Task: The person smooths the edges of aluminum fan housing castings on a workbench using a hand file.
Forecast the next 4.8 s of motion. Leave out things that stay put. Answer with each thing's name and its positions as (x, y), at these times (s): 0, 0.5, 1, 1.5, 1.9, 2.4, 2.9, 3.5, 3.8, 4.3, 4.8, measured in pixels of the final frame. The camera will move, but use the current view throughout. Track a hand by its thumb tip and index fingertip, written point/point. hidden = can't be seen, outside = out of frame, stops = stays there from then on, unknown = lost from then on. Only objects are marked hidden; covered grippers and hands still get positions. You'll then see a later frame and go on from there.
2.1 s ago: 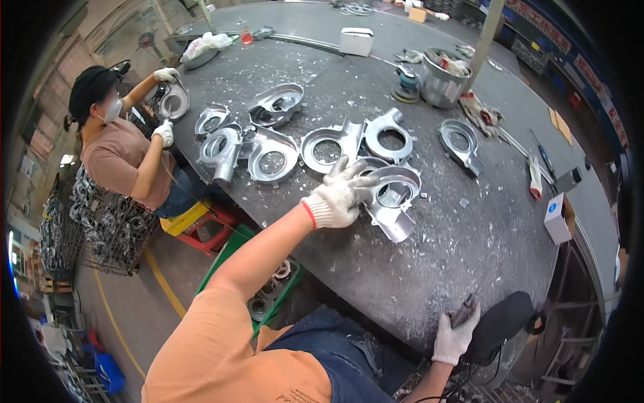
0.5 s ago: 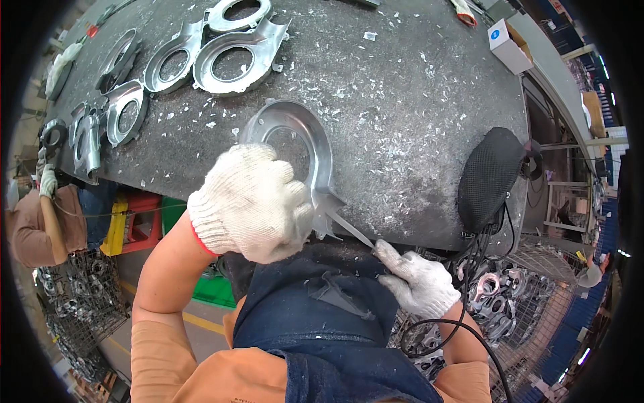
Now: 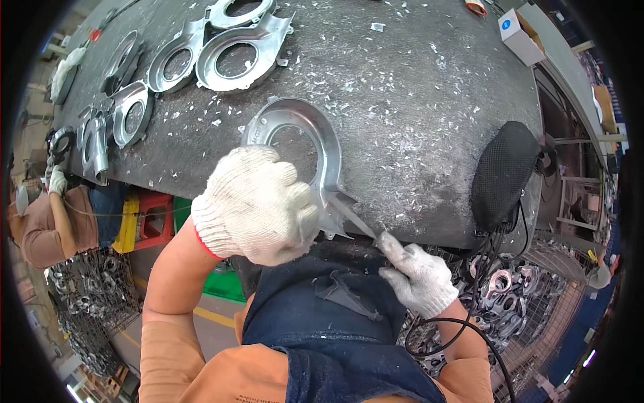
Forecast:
aluminum fan housing casting: (297, 161) (295, 162) (294, 165) (297, 169) (293, 170) (293, 170) (297, 170) (299, 173) (301, 173) (311, 173) (330, 180)
metal hand file: (357, 222) (346, 228) (347, 217) (348, 227) (330, 211) (329, 213) (299, 191) (309, 158) (340, 154) (345, 150) (363, 171)
left hand: (296, 233)/(287, 220) (294, 230)/(280, 223) (295, 234)/(284, 226) (289, 231)/(287, 212) (285, 218)/(251, 140) (281, 213)/(248, 140) (279, 207)/(251, 137) (278, 211)/(256, 142) (281, 215)/(268, 161) (294, 218)/(279, 182) (337, 243)/(315, 230)
right hand: (381, 277)/(378, 238) (378, 276)/(373, 239) (371, 278)/(371, 232) (379, 282)/(372, 237) (369, 265)/(356, 222) (371, 267)/(355, 224) (336, 248)/(322, 200) (347, 218)/(331, 165) (374, 215)/(366, 166) (381, 212)/(373, 164) (389, 235)/(389, 183)

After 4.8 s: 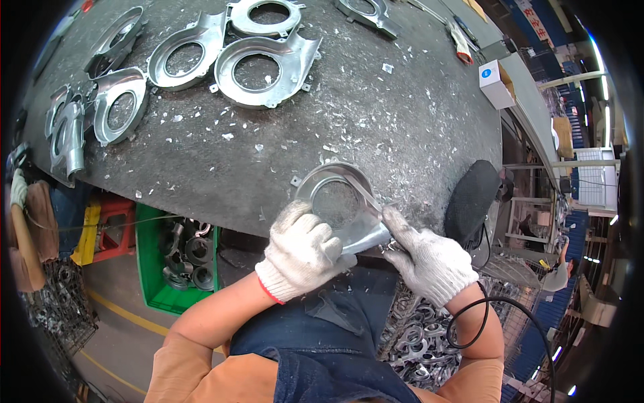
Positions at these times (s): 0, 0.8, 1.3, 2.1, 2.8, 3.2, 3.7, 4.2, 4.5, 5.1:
aluminum fan housing casting: (339, 207) (334, 224) (329, 222) (352, 235) (352, 233) (351, 227) (336, 232) (337, 230) (335, 229) (340, 225)
metal hand file: (368, 200) (374, 239) (365, 236) (377, 249) (378, 240) (341, 253) (340, 308) (340, 281) (348, 293) (343, 266)
left hand: (342, 263)/(327, 252) (320, 271)/(314, 272) (302, 258)/(296, 263) (355, 277)/(338, 289) (358, 276)/(345, 287) (348, 277)/(330, 272) (332, 286)/(308, 272) (321, 287)/(315, 264) (314, 283)/(307, 262) (327, 279)/(315, 247)
right hand: (391, 255)/(390, 212) (373, 268)/(384, 253) (374, 264)/(381, 258) (374, 274)/(385, 261) (374, 267)/(381, 257) (357, 272)/(364, 258) (370, 313)/(364, 302) (374, 294)/(368, 287) (381, 303)/(376, 295) (370, 273)/(377, 264)

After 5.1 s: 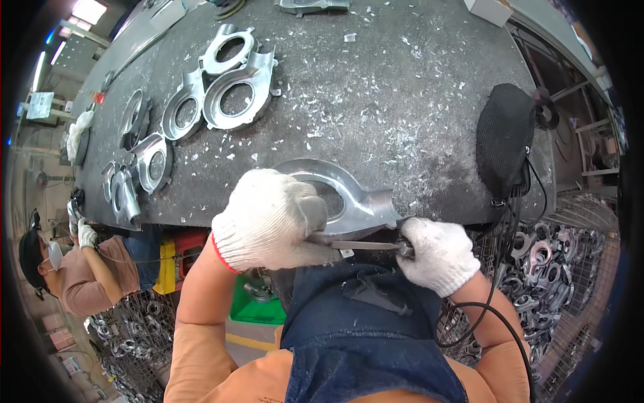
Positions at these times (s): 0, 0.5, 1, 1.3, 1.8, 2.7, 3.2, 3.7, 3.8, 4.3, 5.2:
aluminum fan housing casting: (327, 201) (339, 198) (349, 196) (372, 185) (359, 193) (344, 187) (337, 195) (347, 201) (346, 203) (342, 211) (328, 210)
metal hand file: (370, 246) (383, 233) (402, 244) (424, 221) (412, 237) (401, 248) (387, 255) (400, 248) (401, 246) (383, 249) (387, 286)
left hand: (325, 257)/(304, 227) (358, 240)/(321, 237) (376, 240)/(349, 247) (378, 263)/(376, 229) (370, 262)/(366, 255) (375, 250)/(376, 242) (371, 254)/(370, 243) (325, 258)/(329, 244) (346, 269)/(340, 255) (359, 280)/(334, 254) (335, 282)/(322, 262)
right hand: (402, 249)/(408, 238) (385, 244)/(394, 238) (391, 263)/(398, 253) (403, 250)/(415, 241) (394, 261)/(403, 252) (404, 274)/(405, 265) (391, 279)/(393, 271) (396, 276)/(400, 268) (390, 272)/(395, 262) (383, 256)/(391, 245) (419, 288)/(418, 282)

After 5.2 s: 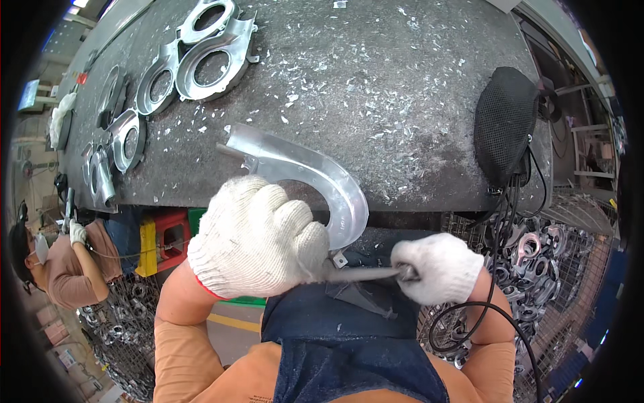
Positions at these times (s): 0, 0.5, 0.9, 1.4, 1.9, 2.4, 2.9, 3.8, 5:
aluminum fan housing casting: (305, 188) (308, 177) (308, 178) (309, 184) (331, 162) (333, 173) (334, 179) (322, 186) (327, 196)
metal hand file: (370, 273) (386, 263) (352, 229) (365, 262) (384, 216) (388, 225) (398, 213) (403, 206) (375, 249)
left hand: (312, 269)/(296, 249) (314, 270)/(298, 234) (332, 267)/(303, 220) (344, 246)/(310, 241) (319, 224)/(324, 200) (338, 241)/(338, 219) (342, 246)/(342, 225) (345, 241)/(339, 228) (280, 223)/(284, 211)
right hand: (405, 278)/(404, 270) (398, 259)/(399, 251) (371, 239)/(378, 228) (365, 294)/(363, 285) (377, 245)/(386, 236) (371, 251)/(379, 247) (378, 236)/(387, 230) (386, 234)/(396, 227) (378, 275)/(379, 266)

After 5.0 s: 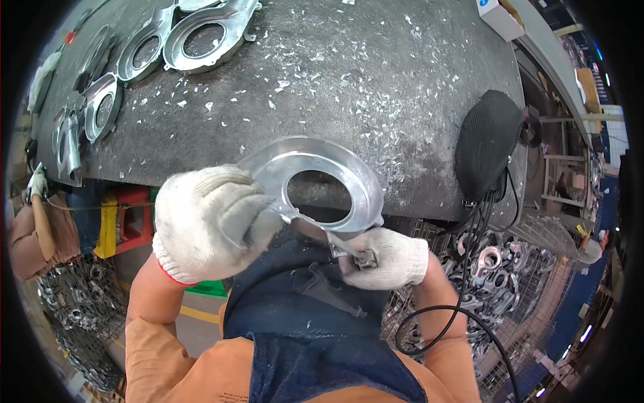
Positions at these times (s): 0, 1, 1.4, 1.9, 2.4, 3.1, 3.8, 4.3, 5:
aluminum fan housing casting: (310, 189) (301, 190) (302, 191) (306, 190) (307, 183) (340, 197) (349, 197) stops
metal hand file: (346, 248) (336, 286) (344, 272) (365, 268) (365, 227) (365, 242) (376, 245) (375, 228) (353, 262)
left hand: (258, 214)/(264, 201) (262, 245)/(265, 216) (267, 243)/(273, 215) (275, 231)/(278, 211) (256, 239)/(276, 203) (333, 263)/(331, 230) (347, 274)/(342, 236) (344, 267)/(347, 225) (318, 265)/(327, 228)
right hand: (348, 273)/(350, 264) (378, 286)/(375, 279) (368, 274)/(369, 269) (375, 264)/(380, 257) (353, 235)/(363, 230) (351, 256)/(359, 247) (351, 272)/(354, 256) (357, 257)/(361, 246) (343, 278)/(343, 269)

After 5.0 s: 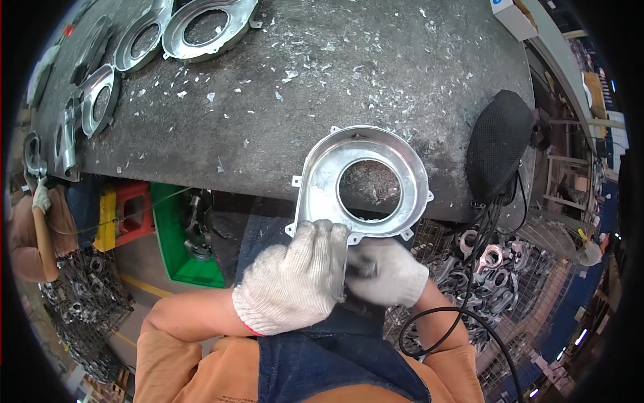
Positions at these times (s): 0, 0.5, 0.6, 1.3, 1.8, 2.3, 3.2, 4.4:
aluminum fan housing casting: (359, 191) (354, 189) (339, 191) (328, 204) (324, 199) (322, 195) (148, 245) hidden
metal hand file: (359, 262) (360, 277) (368, 246) (355, 208) (339, 204) (316, 233) (460, 176) (373, 210)
aluminum fan housing casting: (209, 25) (209, 25) (209, 25) (209, 25) (209, 25) (209, 25) (209, 25) (264, 148)
left hand: (324, 266)/(335, 229) (299, 253)/(307, 223) (267, 251)/(279, 228) (274, 255)/(273, 232) (269, 252)/(269, 235) (268, 251)/(265, 234) (130, 265)/(112, 257) (258, 197)/(231, 197)
right hand: (348, 278)/(348, 269) (350, 301)/(352, 292) (347, 291)/(348, 281) (318, 260)/(327, 244) (316, 263)/(318, 242) (309, 277)/(307, 257) (398, 224)/(439, 182) (382, 236)/(390, 184)

